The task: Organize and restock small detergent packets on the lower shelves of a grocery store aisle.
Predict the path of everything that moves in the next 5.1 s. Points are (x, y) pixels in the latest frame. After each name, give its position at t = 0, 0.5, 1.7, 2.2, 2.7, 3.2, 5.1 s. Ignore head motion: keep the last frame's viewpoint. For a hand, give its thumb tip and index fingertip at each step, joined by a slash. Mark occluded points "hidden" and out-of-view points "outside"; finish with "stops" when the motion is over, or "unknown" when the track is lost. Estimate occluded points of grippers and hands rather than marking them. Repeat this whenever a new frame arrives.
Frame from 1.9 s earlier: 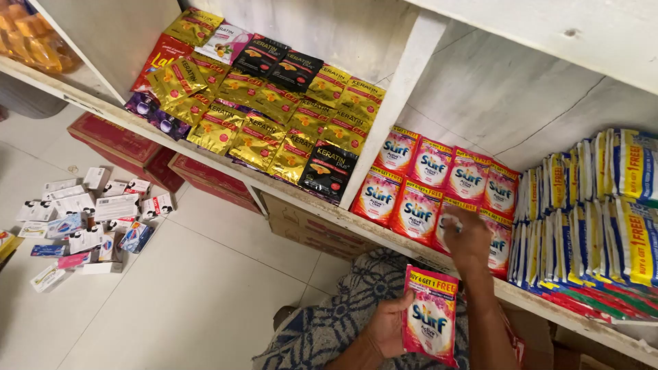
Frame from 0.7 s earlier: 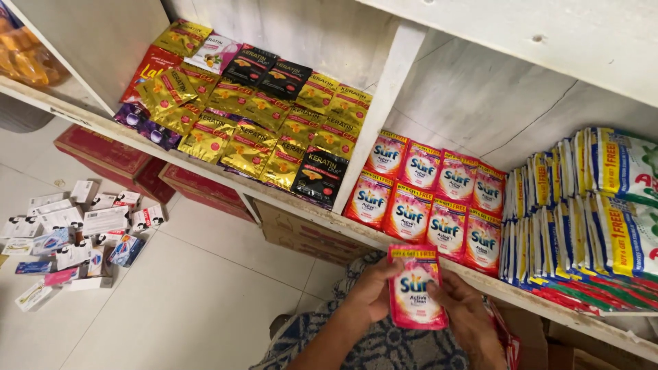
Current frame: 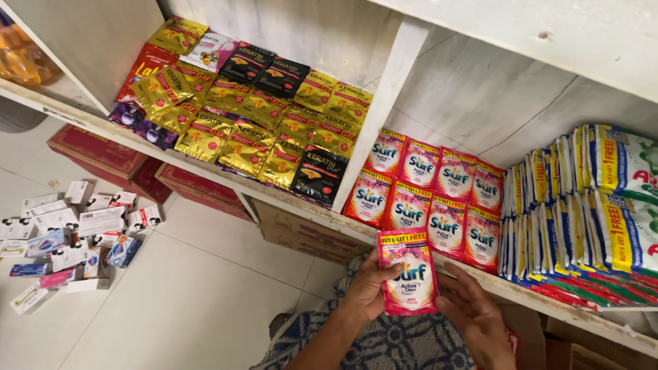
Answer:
pink Surf detergent packet: (407, 273) (426, 230) (425, 167) (422, 167) (420, 167) (423, 162) (423, 162)
left hand: (404, 267)/(401, 247) (404, 227)/(394, 199) (408, 229)/(403, 197) (409, 231)/(403, 197) (408, 232)/(402, 198) (407, 234)/(402, 197) (396, 228)/(402, 213)
right hand: (439, 301)/(447, 267) (444, 247)/(444, 222) (440, 181)/(442, 165) (439, 183)/(438, 164) (436, 176)/(439, 162) (415, 195)/(414, 174) unknown

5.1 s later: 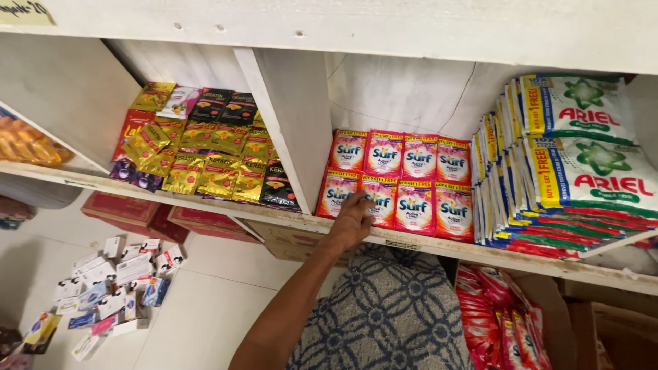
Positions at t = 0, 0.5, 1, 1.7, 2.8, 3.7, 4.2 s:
orange-red Surf detergent packet: hidden hidden hidden (538, 335) (520, 331) (496, 338) (498, 339)
orange-red Surf detergent packet: hidden hidden hidden hidden hidden (561, 330) (521, 330)
left hand: (372, 220)/(373, 204) (386, 220)/(385, 202) (512, 322)/(511, 307) (490, 314)/(490, 315) (506, 316)/(507, 319) (504, 321)/(506, 325) (501, 315)/(507, 320)

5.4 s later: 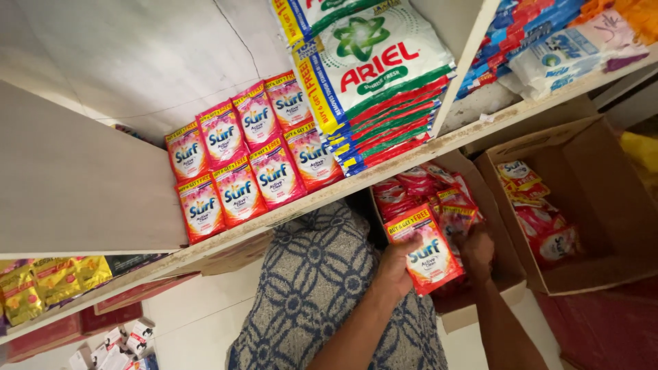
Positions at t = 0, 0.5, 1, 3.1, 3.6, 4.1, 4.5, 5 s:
orange-red Surf detergent packet: (425, 250) (417, 248) (320, 283) hidden (230, 292) (184, 287) (187, 292) (189, 299)
orange-red Surf detergent packet: (460, 221) (474, 232) (415, 223) (191, 184) (197, 180) (211, 188) (188, 200) (158, 190)
left hand: (418, 235)/(423, 231) (389, 229)/(413, 220) (280, 269)/(313, 256) unknown
right hand: (454, 235)/(472, 230) (478, 246)/(478, 233) (432, 226)/(427, 217) (166, 174)/(155, 156) (174, 172)/(166, 156) (181, 169)/(188, 158) (163, 188)/(158, 177) (159, 208)/(143, 199)

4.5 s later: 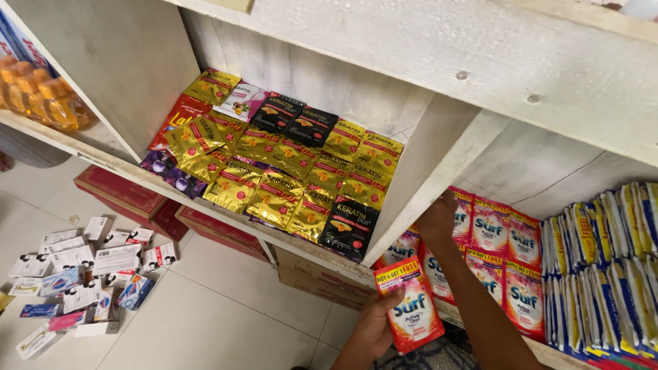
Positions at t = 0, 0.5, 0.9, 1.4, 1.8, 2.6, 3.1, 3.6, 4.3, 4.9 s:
orange-red Surf detergent packet: (409, 305) (409, 313) (404, 313) (414, 304) (409, 264) (402, 260) (403, 259) (402, 242) stops
orange-red Surf detergent packet: (415, 227) (421, 198) stops
left hand: (401, 291)/(409, 284) (400, 296)/(409, 291) (393, 291)/(407, 291) (403, 291)/(405, 280) (401, 282)/(398, 264) (407, 277)/(387, 252) (409, 278)/(386, 253) (414, 302)/(402, 273) outside outside
right hand: (414, 205)/(419, 197) (407, 218)/(405, 203) (425, 251)/(425, 237) (434, 300)/(432, 289) (426, 258)/(428, 256) (417, 255)/(417, 253) (419, 258)/(421, 252) (431, 290)/(433, 279) outside outside

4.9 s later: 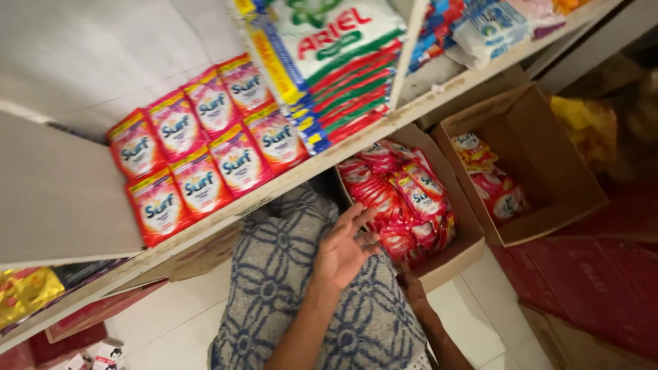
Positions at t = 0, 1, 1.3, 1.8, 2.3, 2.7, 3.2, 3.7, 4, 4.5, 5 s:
orange-red Surf detergent packet: (427, 181) (427, 181) (427, 181) (422, 178) (410, 180) (373, 207) (375, 221) (375, 221) (372, 217) (358, 216) (274, 262)
pink Surf detergent packet: (415, 196) (415, 196) (415, 196) (415, 196) (415, 196) (415, 196) (405, 189) (405, 200) (407, 199) (425, 204) (367, 207)
left hand: (346, 222)/(360, 205) (372, 202)/(381, 191) (373, 201)/(380, 194) (376, 202)/(381, 196) (373, 196)/(378, 193) (366, 199)/(371, 194) (364, 204)/(369, 198) (363, 203)/(368, 199) (357, 199)/(365, 196) (323, 205)/(344, 193) (221, 268)/(245, 249)
right hand: (398, 267)/(387, 262) (416, 233)/(412, 239) (420, 195)/(424, 180) (427, 186)/(431, 186) (411, 192)/(413, 193) (387, 207)/(388, 199) (417, 185)/(420, 182) (404, 199)/(415, 193) (415, 204)/(419, 195) (420, 213)/(425, 191) (369, 217)/(362, 189)

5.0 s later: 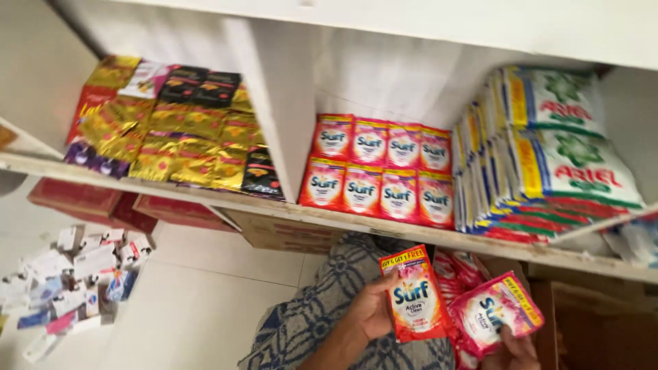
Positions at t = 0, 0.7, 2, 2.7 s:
orange-red Surf detergent packet: (412, 294) (371, 299) (377, 302) (378, 301)
pink Surf detergent packet: (496, 312) (441, 284) (432, 259) (424, 250)
left hand: (393, 269)/(416, 270) (349, 283)/(374, 273) (354, 286)/(380, 274) (354, 284)/(380, 274)
right hand: (504, 322)/(506, 297) (445, 291)/(449, 274) (440, 257)/(445, 245) (433, 244)/(437, 231)

